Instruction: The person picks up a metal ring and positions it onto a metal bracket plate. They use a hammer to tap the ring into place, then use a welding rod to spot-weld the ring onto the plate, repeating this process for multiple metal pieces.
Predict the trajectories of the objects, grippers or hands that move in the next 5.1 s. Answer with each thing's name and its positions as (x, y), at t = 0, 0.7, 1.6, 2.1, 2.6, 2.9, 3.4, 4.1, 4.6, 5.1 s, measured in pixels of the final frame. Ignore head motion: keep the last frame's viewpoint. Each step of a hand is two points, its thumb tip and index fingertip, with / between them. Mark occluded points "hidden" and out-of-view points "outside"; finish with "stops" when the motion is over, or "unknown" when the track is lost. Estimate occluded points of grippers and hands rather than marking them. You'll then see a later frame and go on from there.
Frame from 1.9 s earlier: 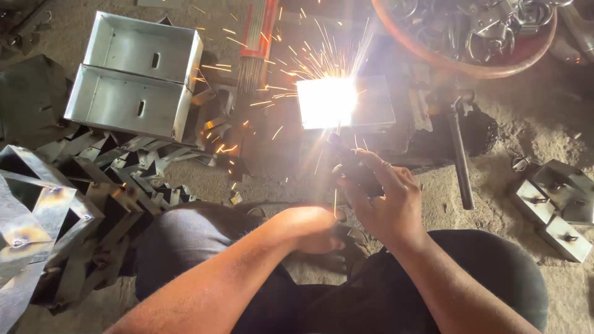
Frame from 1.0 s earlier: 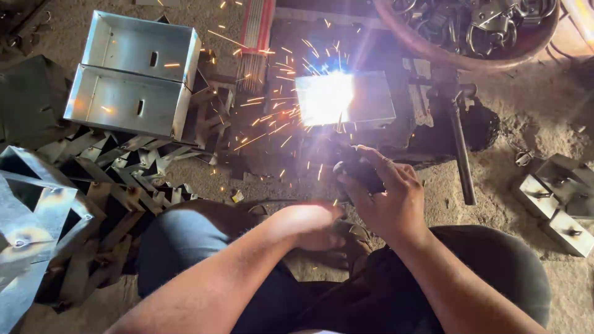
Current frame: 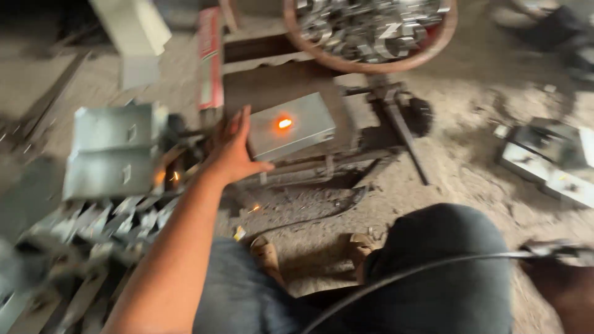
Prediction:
black welding electrode holder with cable: (555, 252) (496, 301) hidden hidden hidden (547, 279) stops
slotted sheet-metal box: (290, 127) (422, 163) hidden hidden hidden (565, 214) stops
slotted sheet-metal box: (19, 273) (19, 273) (19, 273) (19, 273) (28, 305) (241, 223) (324, 168) (327, 153) (341, 184) (341, 184)
steel ring with mounting tab: hidden hidden hidden hidden hidden hidden hidden hidden (412, 70) (368, 134)
left hand: (269, 167)/(246, 106) (425, 167)/(442, 121) (177, 188)/(160, 172) outside outside (185, 233)/(214, 202) (334, 166)/(332, 151) (469, 91)/(439, 78) (423, 52)/(410, 60) (346, 103)/(357, 107)
right hand: (521, 216)/(495, 212) (492, 288)/(486, 301) (564, 184)/(558, 187) unknown

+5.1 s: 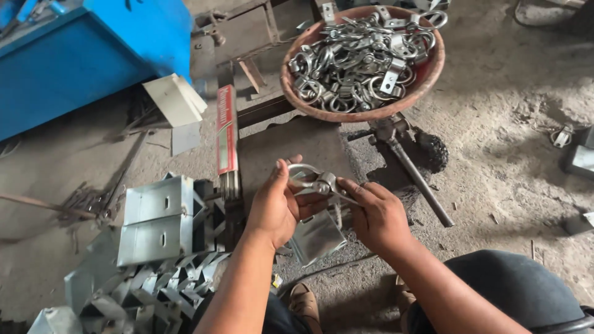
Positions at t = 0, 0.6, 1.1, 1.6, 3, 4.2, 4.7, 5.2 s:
black welding electrode holder with cable: (577, 301) (577, 301) (577, 301) hidden hidden hidden hidden (504, 171)
steel ring with mounting tab: (314, 181) (311, 204) (300, 200) (303, 196) (310, 211) hidden hidden hidden
metal-handled hammer: (410, 170) (410, 170) (409, 149) (553, 158) (422, 172) (411, 167) stops
left hand: (278, 163)/(299, 159) (290, 180)/(300, 185) (297, 181)/(296, 177) (299, 178)/(297, 172) (303, 194)/(303, 185) (281, 177)/(281, 170) (279, 173)/(276, 169) (276, 170)/(276, 165)
right hand: (353, 202)/(341, 181) (331, 231)/(334, 219) (419, 177)/(430, 157) (458, 179)/(469, 189) (423, 225)/(435, 224) unknown

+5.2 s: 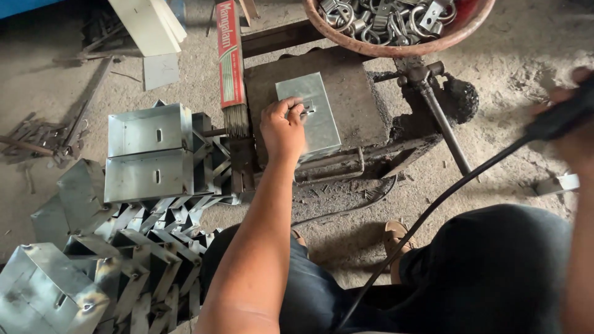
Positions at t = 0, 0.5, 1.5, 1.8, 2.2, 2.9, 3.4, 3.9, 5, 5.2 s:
black welding electrode holder with cable: (566, 113) (385, 136) (374, 140) (373, 139) (373, 141) (373, 140) (370, 143) hidden (412, 111) (424, 114)
left hand: (298, 106)/(299, 100) (300, 105)/(300, 101) (301, 105)/(300, 101) (300, 105)/(299, 101) (298, 107)/(299, 102) (298, 106)/(300, 102) (298, 107)/(299, 103) (297, 106)/(297, 101) (341, 152)/(280, 137) (323, 144)/(271, 129)
right hand: (591, 74)/(574, 74) (362, 148)/(388, 116) (354, 155)/(369, 127) (353, 151)/(365, 130) (353, 154)/(364, 133) (353, 154)/(369, 124) (349, 157)/(368, 125) (352, 144)/(368, 114) (394, 109)/(411, 94) (406, 110)/(423, 95)

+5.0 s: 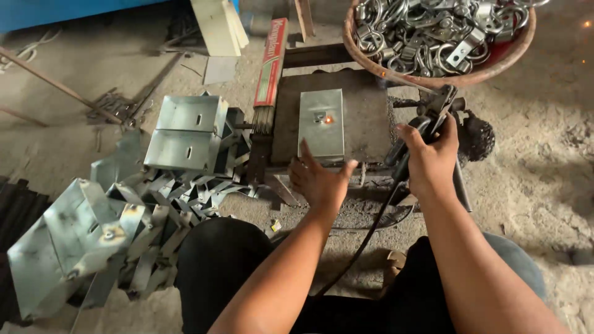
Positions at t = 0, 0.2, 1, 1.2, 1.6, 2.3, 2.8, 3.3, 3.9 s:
black welding electrode holder with cable: (422, 132) (433, 136) (429, 142) (403, 154) (376, 165) (378, 162) (384, 157) (381, 163) (379, 164)
slotted sheet-metal box: (321, 125) (315, 122) (327, 141) (325, 141) (332, 130) stops
left hand: (353, 163)/(298, 139) (332, 151)/(290, 130) (302, 166)/(286, 126) (293, 170)/(282, 117) (304, 177)/(296, 159) (335, 236)/(335, 216) (337, 236)/(333, 218) (338, 239)/(337, 222) (339, 240)/(338, 223)
right hand: (403, 127)/(423, 115) (415, 129)/(436, 117) (407, 143)/(426, 126) (382, 158)/(404, 141) (356, 176)/(381, 144) (355, 174)/(373, 156) (358, 169)/(382, 143) (359, 175)/(374, 160) (357, 176)/(375, 153)

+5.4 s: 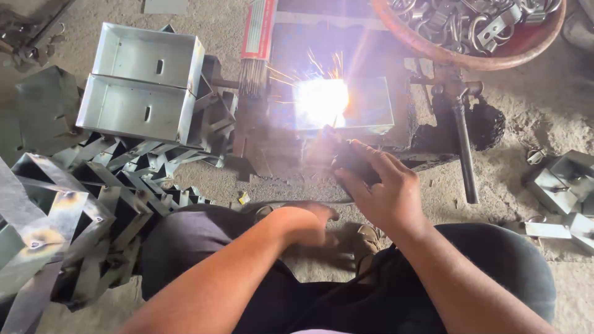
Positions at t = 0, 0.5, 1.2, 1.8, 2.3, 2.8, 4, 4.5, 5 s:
black welding electrode holder with cable: (353, 162) (349, 161) (350, 163) (459, 141) (577, 302) (488, 310) (589, 322) stops
slotted sheet-metal box: (343, 103) (343, 103) (343, 103) (343, 103) (349, 106) (338, 71) hidden hidden hidden
slotted sheet-metal box: (37, 223) (37, 223) (37, 223) (37, 223) hidden hidden hidden (2, 221) (140, 221)
left hand: (332, 245)/(333, 215) (333, 243)/(334, 214) (335, 243)/(336, 213) (349, 232)/(349, 202) (313, 140)/(315, 65) (331, 109)/(331, 44) (408, 216)/(431, 210) (124, 215)/(88, 194) (87, 181)/(97, 178)
right hand: (342, 171)/(355, 140) (339, 171)/(351, 141) (338, 171)/(349, 142) (506, 134)/(496, 123) (584, 287)/(563, 279) (490, 299)/(477, 303) (433, 257)/(474, 221) unknown

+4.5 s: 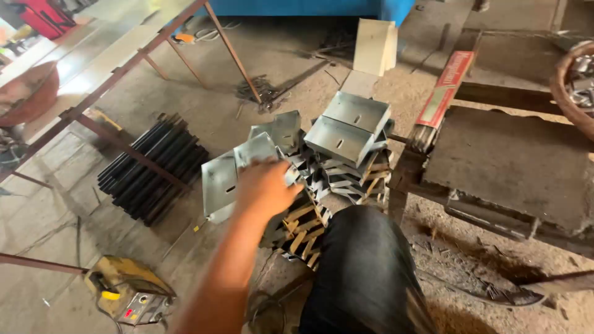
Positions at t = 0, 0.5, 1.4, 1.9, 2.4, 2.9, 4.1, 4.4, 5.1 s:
slotted sheet-metal box: (260, 160) (327, 177) (492, 221) (527, 257) (508, 235) stops
steel ring with mounting tab: hidden hidden hidden hidden outside (570, 193) (511, 204) (511, 209) (509, 203)
left hand: (300, 186)/(287, 167) (310, 148)/(313, 149) (510, 213)/(511, 200) outside outside (566, 159)/(561, 171) (527, 189)/(518, 183) (530, 189)/(525, 184) (520, 188)/(519, 181)

